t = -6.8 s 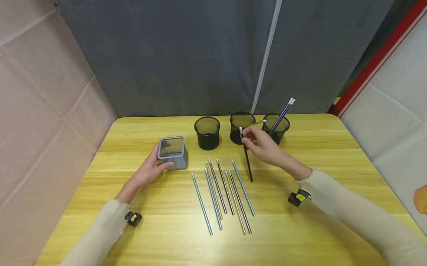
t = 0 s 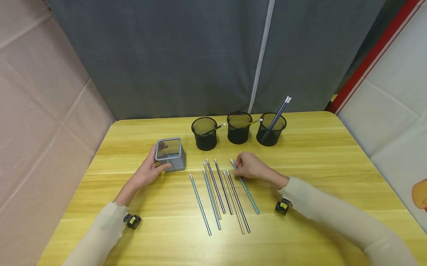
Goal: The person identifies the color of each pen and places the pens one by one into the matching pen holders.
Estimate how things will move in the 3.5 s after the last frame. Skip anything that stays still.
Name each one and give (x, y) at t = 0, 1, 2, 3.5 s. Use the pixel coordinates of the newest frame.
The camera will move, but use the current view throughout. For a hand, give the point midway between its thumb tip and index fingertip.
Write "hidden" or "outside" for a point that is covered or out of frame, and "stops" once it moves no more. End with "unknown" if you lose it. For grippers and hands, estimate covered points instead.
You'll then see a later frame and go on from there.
teal pencil with silver end: (246, 187) (250, 183) (250, 175) (235, 148)
right hand: (237, 172) (242, 168) (244, 159) (231, 135)

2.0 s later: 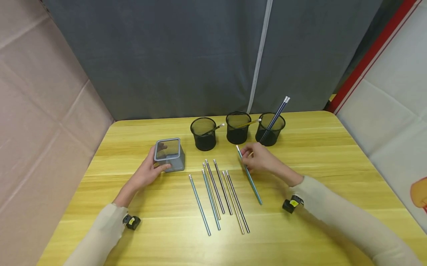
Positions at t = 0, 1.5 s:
teal pencil with silver end: (250, 175) (234, 148)
right hand: (243, 159) (230, 135)

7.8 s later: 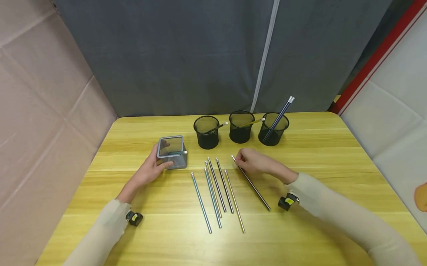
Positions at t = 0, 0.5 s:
black pencil with silver end: (251, 183) (249, 166)
right hand: (239, 165) (240, 145)

